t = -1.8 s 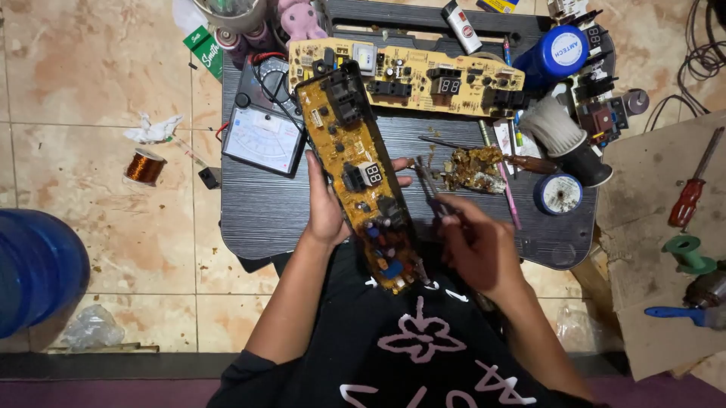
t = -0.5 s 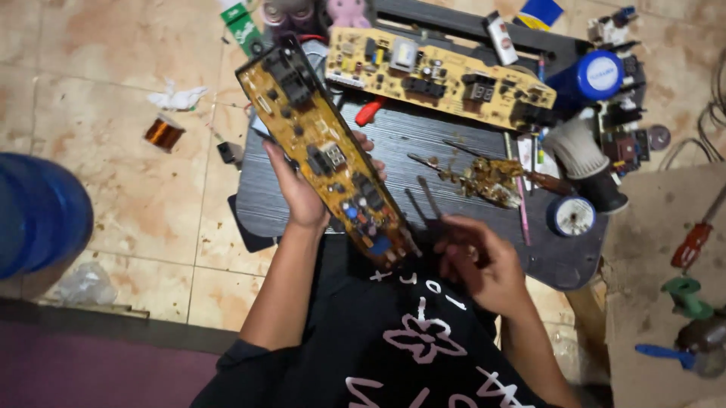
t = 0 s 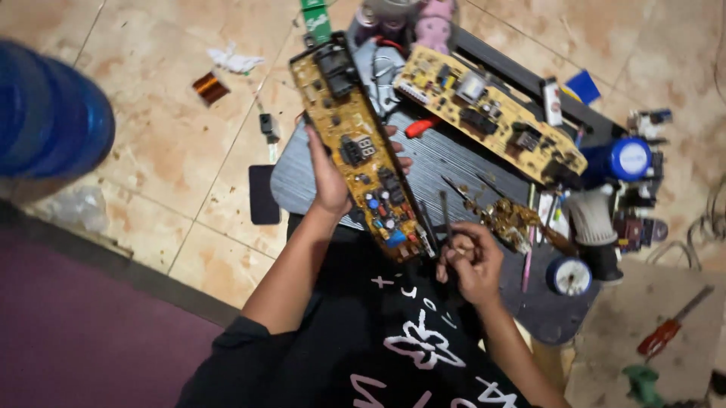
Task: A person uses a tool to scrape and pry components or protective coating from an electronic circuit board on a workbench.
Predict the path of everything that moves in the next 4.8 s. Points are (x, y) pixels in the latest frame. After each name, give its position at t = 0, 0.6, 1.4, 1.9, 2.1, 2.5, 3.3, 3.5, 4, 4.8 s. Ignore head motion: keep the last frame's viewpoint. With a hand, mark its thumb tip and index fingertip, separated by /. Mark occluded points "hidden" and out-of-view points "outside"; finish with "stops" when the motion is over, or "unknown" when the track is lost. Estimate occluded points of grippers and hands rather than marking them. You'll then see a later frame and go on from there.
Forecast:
amber circuit board in black casing: (358, 150) (367, 154) (370, 153) (371, 149) (376, 148) stops
left hand: (307, 133)/(382, 124) (310, 131)/(345, 114) (315, 144)/(379, 119) (317, 139)/(394, 128) (324, 137)/(402, 132) (325, 137)/(398, 130) (327, 132)/(404, 132) (325, 134)/(404, 132) (333, 133)/(407, 137) (333, 135)/(406, 136)
right hand: (451, 249)/(454, 226) (459, 248)/(458, 224) (462, 284)/(458, 243) (456, 268)/(450, 238) (458, 262)/(451, 235) (451, 260)/(447, 233) (460, 264)/(450, 255) (457, 262)/(453, 247) (458, 262)/(454, 240) (446, 246)/(446, 230)

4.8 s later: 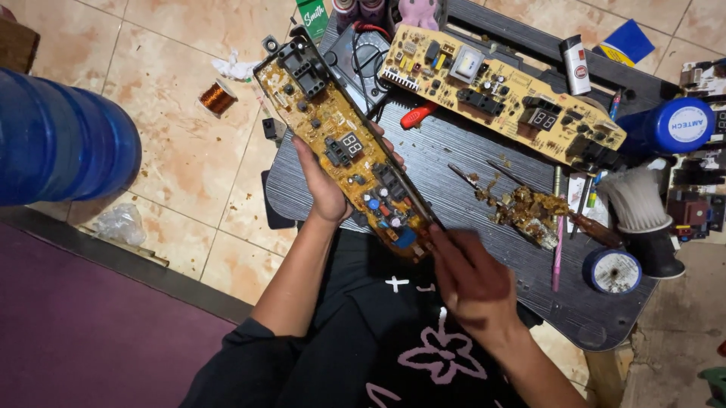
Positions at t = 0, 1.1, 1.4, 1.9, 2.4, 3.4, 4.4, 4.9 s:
brown-handled scraping screwdriver: (431, 230) (451, 250) (442, 240) (441, 243) (436, 237) (429, 222) (440, 243) (438, 241)
right hand: (437, 250)/(433, 233) (462, 289)/(454, 246) (454, 271)/(443, 242) (459, 277)/(446, 238) (442, 272)/(435, 230) (433, 246)/(435, 239) (445, 285)/(443, 242) (453, 275)/(441, 245)

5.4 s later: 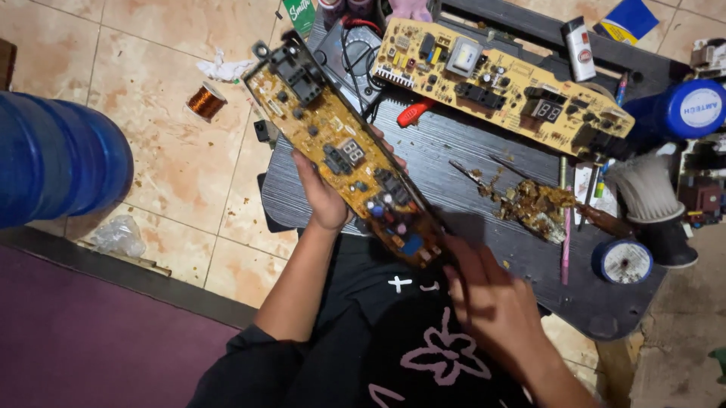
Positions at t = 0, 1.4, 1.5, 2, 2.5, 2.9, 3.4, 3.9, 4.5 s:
brown-handled scraping screwdriver: (444, 247) (429, 217) (430, 217) (434, 226) (431, 218) (426, 211) (420, 203) (413, 199) (407, 194)
left hand: (295, 156)/(367, 128) (298, 158)/(377, 137) (299, 156)/(376, 137) (297, 158)/(378, 135) (297, 158)/(370, 134) (297, 163)/(378, 138) (300, 160)/(378, 135) (297, 164)/(376, 140) (300, 163)/(369, 136)
right hand: (454, 269)/(444, 239) (446, 252)/(431, 226) (447, 253)/(431, 227) (448, 258)/(431, 230) (444, 259)/(428, 225) (434, 250)/(419, 223) (431, 240)/(416, 213) (429, 238)/(412, 209) (423, 230)/(408, 209)

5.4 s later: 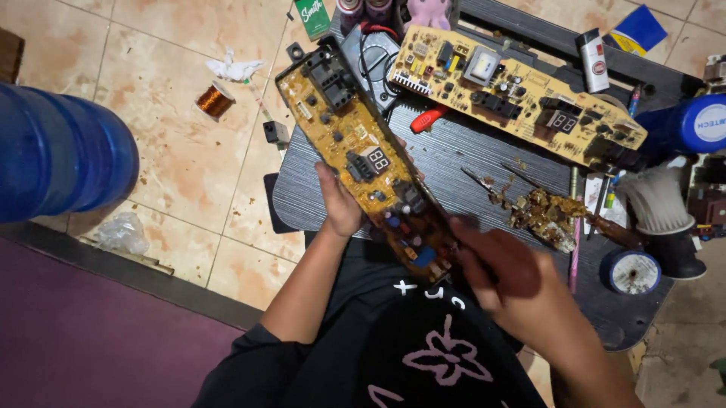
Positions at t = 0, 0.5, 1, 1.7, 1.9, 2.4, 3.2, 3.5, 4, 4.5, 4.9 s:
brown-handled scraping screwdriver: (456, 232) (464, 258) (454, 245) (454, 241) (453, 241) (455, 240) (442, 229) (438, 216) (439, 210) (444, 223) (439, 220)
left hand: (320, 168)/(377, 130) (321, 169)/(378, 131) (320, 173)/(338, 137) (324, 179)/(323, 155) (325, 164)/(380, 132) (323, 170)/(334, 139) (337, 173)/(381, 144) (341, 168)/(396, 151) (341, 160)/(388, 141) (342, 165)/(387, 141) (343, 165)/(395, 148)
right hand: (471, 261)/(456, 223) (483, 294)/(466, 247) (465, 263)/(450, 244) (459, 257)/(449, 235) (459, 257)/(449, 235) (458, 254)/(451, 232) (450, 244)/(433, 223) (442, 233)/(433, 223) (438, 228)/(425, 215) (454, 241)/(441, 229) (442, 236)/(431, 229)

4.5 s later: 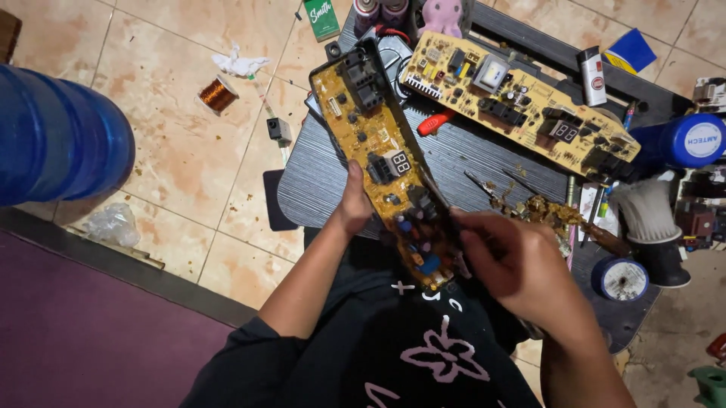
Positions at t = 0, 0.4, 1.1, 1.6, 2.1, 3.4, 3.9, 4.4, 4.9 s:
amber circuit board in black casing: (387, 165) (390, 166) (397, 174) (394, 164) (395, 163) (408, 173) stops
brown-handled scraping screwdriver: (457, 220) (452, 217) (445, 194) (468, 223) (492, 242) (472, 251) (460, 239) (456, 230) (466, 222)
left hand: (352, 162)/(397, 141) (356, 160)/(408, 147) (370, 166)/(421, 161) (349, 151)/(413, 132) (348, 155)/(413, 131) (356, 165)/(408, 155) (376, 173)/(419, 163) (363, 166)/(398, 164) (370, 159)/(412, 157)
right hand: (467, 237)/(454, 225) (454, 233)/(442, 226) (448, 207)/(439, 203) (483, 242)/(466, 223) (490, 258)/(481, 250) (486, 281)/(465, 247) (472, 274)/(453, 238) (464, 269)/(455, 236) (474, 262)/(459, 233)

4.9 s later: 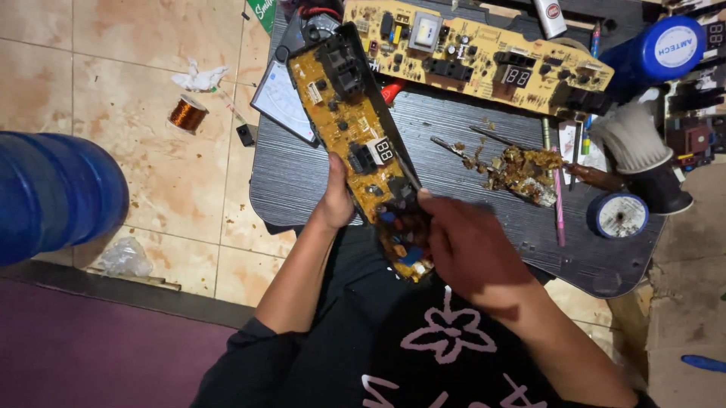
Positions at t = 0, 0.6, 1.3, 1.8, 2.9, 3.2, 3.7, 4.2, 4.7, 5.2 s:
amber circuit board in black casing: (370, 153) (367, 153) (364, 162) (360, 158) (392, 159) (391, 159) (392, 159) (390, 160) (374, 160) (354, 151)
brown-handled scraping screwdriver: (420, 193) (417, 185) (415, 185) (416, 190) (457, 187) (457, 191) (458, 195) (499, 250) (473, 228) (447, 243)
left hand: (322, 149)/(367, 137) (324, 149)/(376, 140) (327, 152)/(380, 136) (309, 146)/(388, 124) (357, 134)/(416, 123) (358, 134)/(418, 125) (358, 131)/(421, 130) (356, 133)/(418, 126) (337, 120)/(371, 98) (298, 131)/(349, 109)
right hand: (435, 231)/(416, 205) (428, 218)/(412, 199) (428, 216)/(411, 198) (427, 218)/(415, 203) (469, 226)/(456, 196) (469, 228)/(455, 199) (467, 232)/(456, 205) (507, 238)/(494, 210) (476, 232)/(468, 212) (450, 257)/(442, 227)

